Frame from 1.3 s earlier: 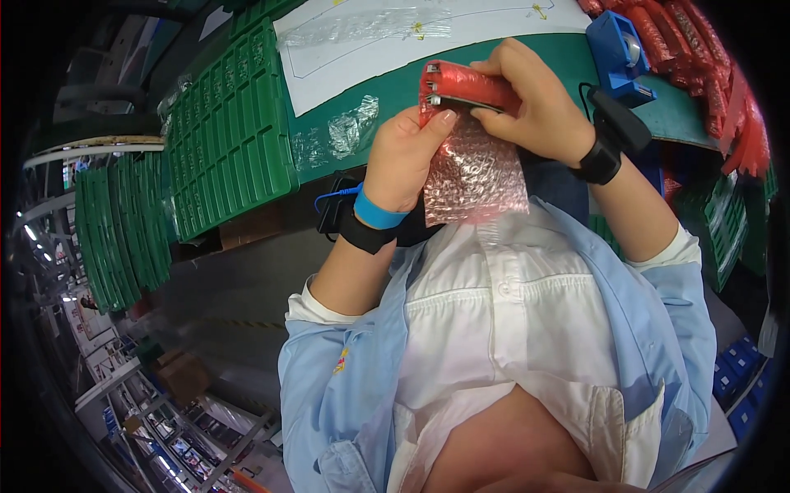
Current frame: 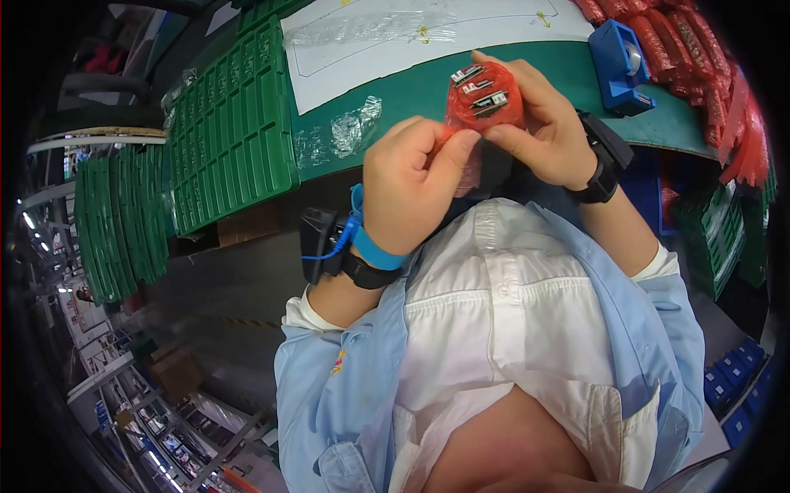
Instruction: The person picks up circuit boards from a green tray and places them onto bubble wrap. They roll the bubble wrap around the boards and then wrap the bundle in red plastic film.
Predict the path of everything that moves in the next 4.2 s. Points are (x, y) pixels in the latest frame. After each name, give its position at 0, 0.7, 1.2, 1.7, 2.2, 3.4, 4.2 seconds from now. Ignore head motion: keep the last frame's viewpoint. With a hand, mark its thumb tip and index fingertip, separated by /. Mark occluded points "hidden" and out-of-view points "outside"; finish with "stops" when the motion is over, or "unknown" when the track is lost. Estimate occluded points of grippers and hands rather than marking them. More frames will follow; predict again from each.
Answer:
red bubble-wrapped bundle of circuit boards: (483, 101) (485, 102) (492, 118) (484, 91) (475, 96) (471, 96) (484, 94)
left hand: (465, 138)/(458, 137) (528, 168)/(470, 77) (480, 150)/(487, 86) (481, 117)/(474, 97) (470, 117)/(466, 105) (469, 117)/(462, 104) (478, 117)/(472, 105)
right hand: (486, 136)/(479, 71) (489, 103)/(498, 45) (496, 108)/(487, 90) (583, 90)/(574, 69) (636, 75)/(625, 86) (656, 154)/(652, 150) (547, 136)/(545, 139)

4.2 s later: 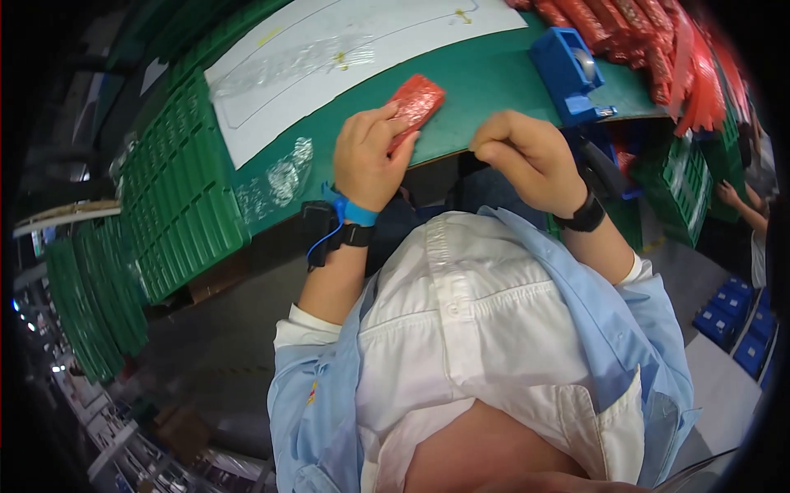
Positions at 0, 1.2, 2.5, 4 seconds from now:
red bubble-wrapped bundle of circuit boards: (411, 110) (411, 111) (453, 171) (485, 157)
left hand: (410, 134)/(400, 124) (406, 138)/(407, 108) (441, 193)/(445, 131) (416, 144)/(446, 113)
right hand: (479, 144)/(478, 147) (414, 123)/(416, 138) (466, 187)/(447, 135) (495, 195)/(496, 132)

